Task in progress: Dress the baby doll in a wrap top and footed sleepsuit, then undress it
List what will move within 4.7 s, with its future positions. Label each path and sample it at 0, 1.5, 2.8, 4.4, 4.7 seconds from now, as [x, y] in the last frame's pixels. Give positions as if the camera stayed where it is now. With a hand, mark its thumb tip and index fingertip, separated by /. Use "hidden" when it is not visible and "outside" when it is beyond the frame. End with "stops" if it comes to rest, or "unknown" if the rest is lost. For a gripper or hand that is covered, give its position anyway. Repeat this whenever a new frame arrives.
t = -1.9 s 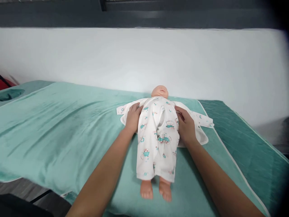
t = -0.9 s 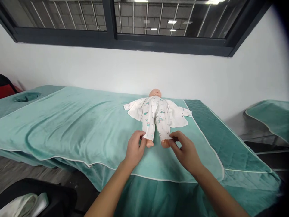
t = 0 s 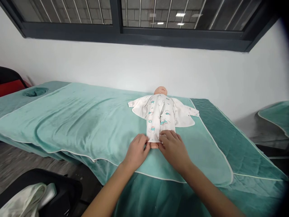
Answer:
left hand: [148, 143]/[149, 144] [170, 148]/[172, 143] [152, 147]/[153, 142] [156, 118]/[157, 113] [154, 117]/[155, 115]
right hand: [162, 142]/[160, 143] [177, 148]/[175, 145] [171, 152]/[168, 143] [165, 123]/[163, 119] [165, 125]/[164, 118]

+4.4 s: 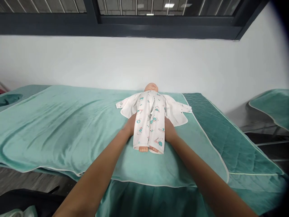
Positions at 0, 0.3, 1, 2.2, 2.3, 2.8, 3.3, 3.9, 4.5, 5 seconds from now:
white printed baby top: [170, 108] [170, 108] [170, 108] [151, 107] [151, 109] [151, 111] stops
left hand: [145, 121]/[147, 115] [144, 120]/[145, 118] [136, 128]/[137, 130] [141, 106]/[144, 105] [138, 98]/[139, 99] [146, 89]/[147, 90] [149, 88]/[150, 90] [150, 90]/[150, 91] [149, 93]/[148, 91] [149, 95]/[148, 91]
right hand: [156, 125]/[154, 120] [156, 128]/[155, 119] [166, 130]/[165, 133] [158, 99]/[161, 105] [156, 94]/[160, 98] [154, 90]/[155, 94] [151, 89]/[151, 91] [150, 90]/[149, 92] [149, 94]/[150, 93] [150, 96]/[149, 93]

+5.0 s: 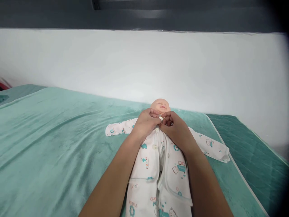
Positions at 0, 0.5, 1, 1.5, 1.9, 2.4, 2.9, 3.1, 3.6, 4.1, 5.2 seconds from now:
left hand: [161, 123]/[160, 116] [161, 123]/[160, 116] [162, 122]/[160, 115] [160, 121]/[161, 116] [158, 129]/[161, 130] [161, 137]/[160, 137] [162, 131]/[161, 132] [167, 133]/[165, 134] [165, 135]/[163, 134] [167, 137]/[163, 133] [159, 160]/[157, 155]
right hand: [161, 125]/[162, 118] [163, 127]/[160, 118] [163, 126]/[158, 116] [164, 124]/[159, 115] [163, 134]/[169, 131] [168, 138]/[170, 145] [172, 135]/[171, 138] [172, 136]/[170, 137] [167, 138]/[166, 134] [160, 142]/[164, 138] [166, 162]/[172, 166]

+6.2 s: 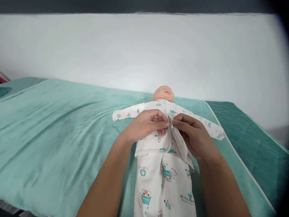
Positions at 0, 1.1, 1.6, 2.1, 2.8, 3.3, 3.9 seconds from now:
white printed baby top: [165, 128] [166, 127] [164, 127] [163, 127] [164, 128] [164, 128] [167, 134]
left hand: [171, 124]/[168, 126] [169, 127]/[165, 128] [159, 130]/[164, 127] [162, 133]/[165, 127] [116, 123]/[116, 113] [109, 120]/[113, 112] [128, 197]/[134, 185]
right hand: [173, 121]/[176, 127] [170, 117]/[171, 129] [168, 118]/[169, 129] [165, 122]/[166, 128] [190, 134]/[193, 124] [205, 144]/[213, 135] outside/[202, 200]

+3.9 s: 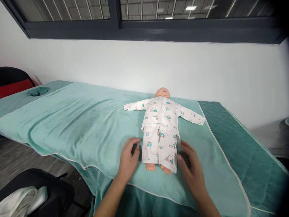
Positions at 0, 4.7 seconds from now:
crumpled cream sleepsuit: [23, 201] [97, 210]
left hand: [137, 147]/[141, 141] [95, 211]/[89, 189]
right hand: [179, 157]/[179, 147] outside/[116, 175]

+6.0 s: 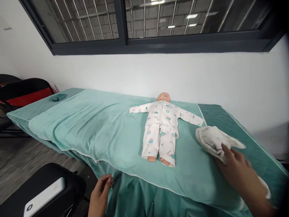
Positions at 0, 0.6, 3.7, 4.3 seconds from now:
left hand: [112, 179]/[111, 176] [76, 192]/[74, 191] [81, 193]/[79, 187] [160, 103]/[164, 100]

